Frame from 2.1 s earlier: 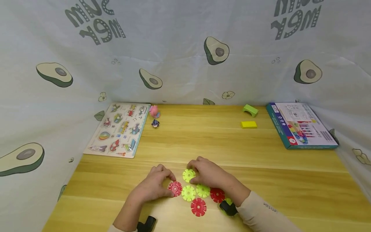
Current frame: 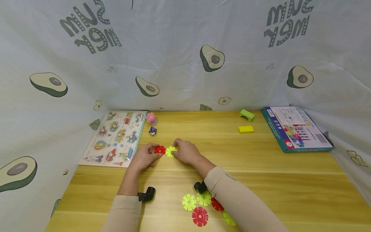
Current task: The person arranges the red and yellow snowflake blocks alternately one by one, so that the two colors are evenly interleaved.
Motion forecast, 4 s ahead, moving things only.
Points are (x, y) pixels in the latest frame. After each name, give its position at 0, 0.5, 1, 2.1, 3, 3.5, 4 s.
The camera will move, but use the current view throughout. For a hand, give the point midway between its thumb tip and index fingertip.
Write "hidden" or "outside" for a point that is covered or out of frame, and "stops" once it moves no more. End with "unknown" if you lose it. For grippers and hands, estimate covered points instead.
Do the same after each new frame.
red snowflake block: (200, 217) (200, 217) (200, 217) (201, 217) (186, 153) (183, 151) (183, 151)
left hand: (167, 151) (169, 151) (180, 152) stops
right hand: (179, 150) (181, 152) (199, 179) (205, 222) (193, 152) stops

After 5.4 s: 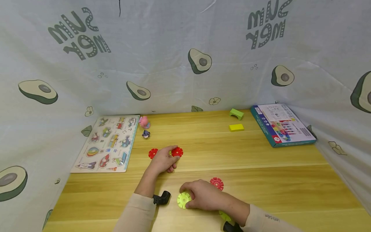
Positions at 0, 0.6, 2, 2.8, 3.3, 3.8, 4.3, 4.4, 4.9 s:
yellow snowflake block: (184, 200) (184, 190) (188, 151) stops
red snowflake block: (217, 184) (217, 184) (217, 184) (217, 184) (216, 184) (218, 185) (207, 159) (206, 156) (201, 151)
left hand: (185, 152) (185, 153) (186, 153) (197, 152) stops
right hand: (189, 202) (189, 189) (197, 150) (218, 174) (221, 184) (224, 183) (215, 158) (213, 155) (209, 151)

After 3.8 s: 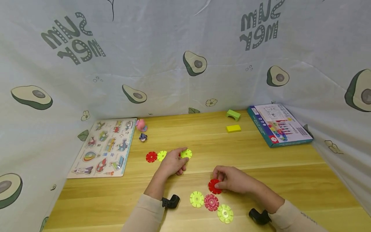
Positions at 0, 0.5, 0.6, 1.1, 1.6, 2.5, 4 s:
red snowflake block: (215, 186) (204, 161) (203, 158) (198, 152) stops
yellow snowflake block: (197, 199) (197, 199) (197, 199) (197, 199) (197, 199) (197, 199) (203, 185)
left hand: (195, 154) (195, 155) (195, 155) (195, 155) (195, 155) (203, 157) (206, 155)
right hand: (222, 184) (213, 160) (210, 156) (206, 152) (206, 153) (211, 179) (209, 183)

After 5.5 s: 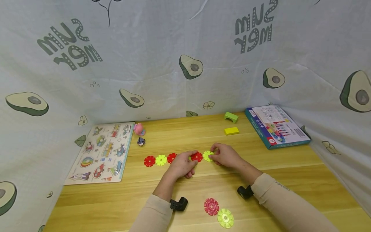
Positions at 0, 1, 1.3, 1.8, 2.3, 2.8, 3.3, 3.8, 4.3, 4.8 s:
red snowflake block: (212, 207) (212, 207) (212, 207) (211, 207) (211, 198) (225, 158) (221, 155) stops
left hand: (205, 158) (210, 159) (216, 157) (217, 156) (217, 157) (217, 157) (217, 157) (216, 157) (218, 157) (228, 159)
right hand: (217, 155) (218, 173) (218, 196) (217, 211) (218, 196) (232, 157) (229, 154) (228, 154) (229, 155) (230, 195)

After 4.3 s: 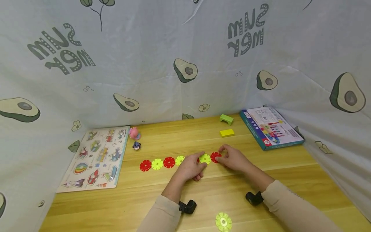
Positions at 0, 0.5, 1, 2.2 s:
yellow snowflake block: (223, 222) (223, 222) (224, 221) (230, 156)
left hand: (214, 159) (224, 161) (226, 158) (226, 157)
right hand: (225, 157) (226, 197) (229, 224) (240, 155)

